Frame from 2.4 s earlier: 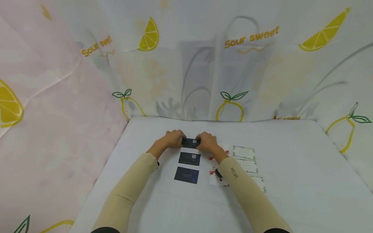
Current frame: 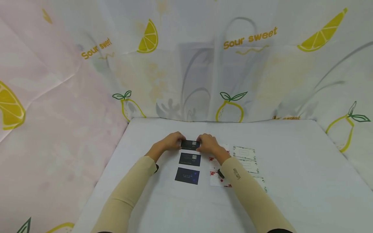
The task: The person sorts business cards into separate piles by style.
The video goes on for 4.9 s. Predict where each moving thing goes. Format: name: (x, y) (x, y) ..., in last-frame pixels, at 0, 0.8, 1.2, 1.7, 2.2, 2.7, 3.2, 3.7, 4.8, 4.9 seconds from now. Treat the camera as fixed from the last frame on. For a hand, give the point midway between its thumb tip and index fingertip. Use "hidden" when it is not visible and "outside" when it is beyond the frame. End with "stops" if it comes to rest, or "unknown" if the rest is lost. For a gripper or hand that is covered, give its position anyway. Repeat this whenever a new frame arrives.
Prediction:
left hand: (180, 144) (180, 145) (181, 144) (183, 141) (181, 145) (186, 152) (185, 153) (182, 156) stops
right hand: (193, 146) (193, 147) (192, 147) (193, 144) (196, 147) (198, 153) (196, 155) (194, 156) (191, 160) (191, 161)

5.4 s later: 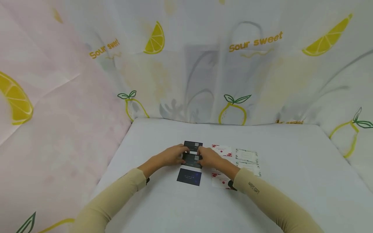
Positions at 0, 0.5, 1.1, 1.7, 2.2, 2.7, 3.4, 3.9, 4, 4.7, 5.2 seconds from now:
black business card with QR code: (192, 161) (193, 153) (191, 147) (191, 144) (191, 146) stops
left hand: (184, 158) (185, 153) (183, 147) stops
right hand: (195, 159) (198, 150) (192, 149) (192, 147) (192, 149) (195, 149) (196, 148) stops

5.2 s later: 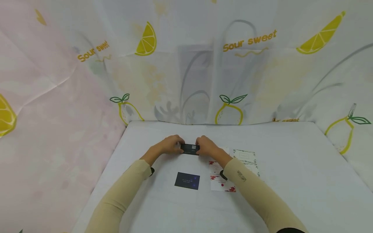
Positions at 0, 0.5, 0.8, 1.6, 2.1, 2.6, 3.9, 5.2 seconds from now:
left hand: (180, 148) (173, 145) (172, 150) (173, 157) (173, 158) (170, 161) (171, 153) (181, 175)
right hand: (193, 149) (219, 140) (243, 146) (252, 153) (250, 155) (250, 158) (249, 154) (188, 170)

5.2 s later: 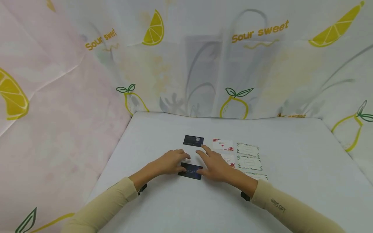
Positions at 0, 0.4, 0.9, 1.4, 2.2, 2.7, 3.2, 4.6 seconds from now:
dark blue business card: (191, 171) (190, 171) (190, 171) (192, 144) (193, 140) stops
left hand: (185, 166) (185, 167) (185, 170) (186, 145) (189, 140) stops
right hand: (192, 161) (189, 166) (191, 173) (194, 142) (194, 141) (195, 142) (195, 143) (213, 138)

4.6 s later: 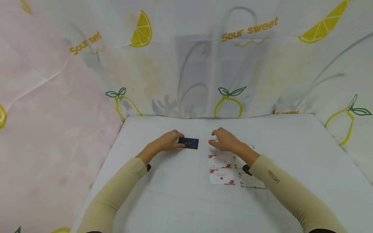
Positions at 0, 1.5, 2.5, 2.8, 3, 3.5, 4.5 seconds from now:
left hand: (181, 142) (192, 143) (208, 145) stops
right hand: (207, 140) (223, 144) (220, 145) stops

